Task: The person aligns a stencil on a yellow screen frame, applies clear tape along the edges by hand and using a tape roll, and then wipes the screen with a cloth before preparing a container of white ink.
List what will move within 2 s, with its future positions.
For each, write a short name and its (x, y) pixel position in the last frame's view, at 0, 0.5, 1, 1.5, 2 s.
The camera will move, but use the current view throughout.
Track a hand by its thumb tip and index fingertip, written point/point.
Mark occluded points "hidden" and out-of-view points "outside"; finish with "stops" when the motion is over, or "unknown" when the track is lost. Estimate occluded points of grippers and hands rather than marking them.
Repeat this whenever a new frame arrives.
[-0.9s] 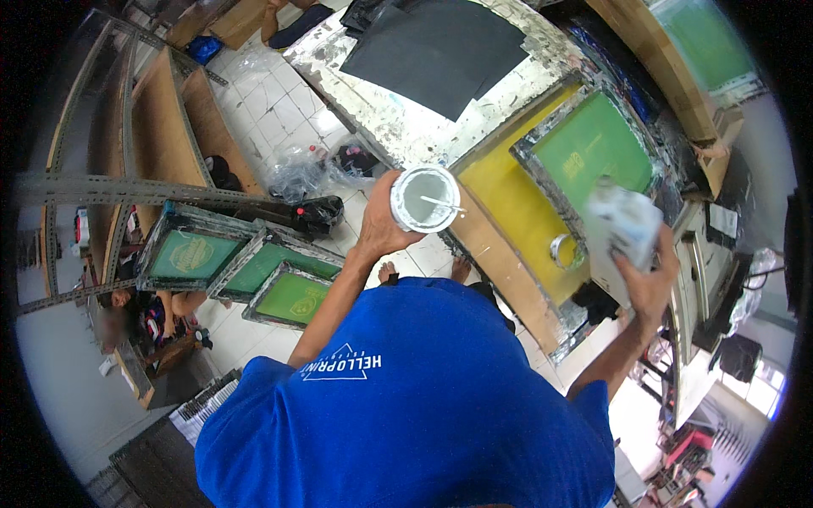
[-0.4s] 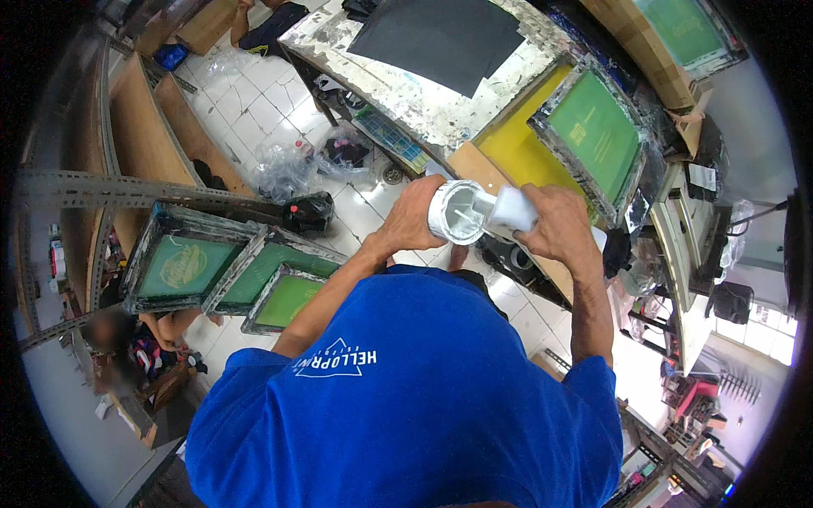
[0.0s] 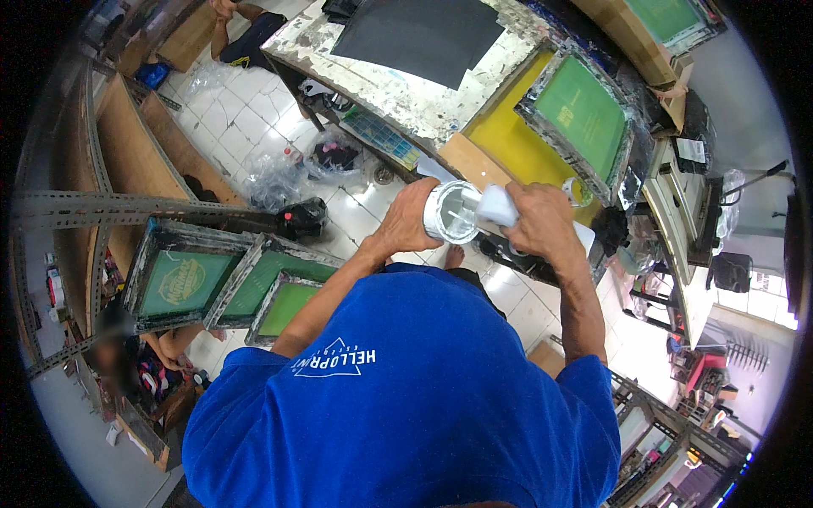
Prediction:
round white ink container with stirrer: (453, 212) (475, 205) (485, 208) (509, 198) (509, 177)
translucent white plastic bottle: (533, 220) (557, 217) (569, 221) (598, 215) (659, 155)
left hand: (442, 237)/(440, 182) (470, 231)/(465, 178) (475, 239)/(470, 178) (508, 228)/(502, 170) (522, 211)/(496, 152)
right hand: (512, 223)/(517, 201) (541, 216)/(541, 197) (550, 220)/(549, 200) (577, 215)/(582, 196) (658, 155)/(672, 158)

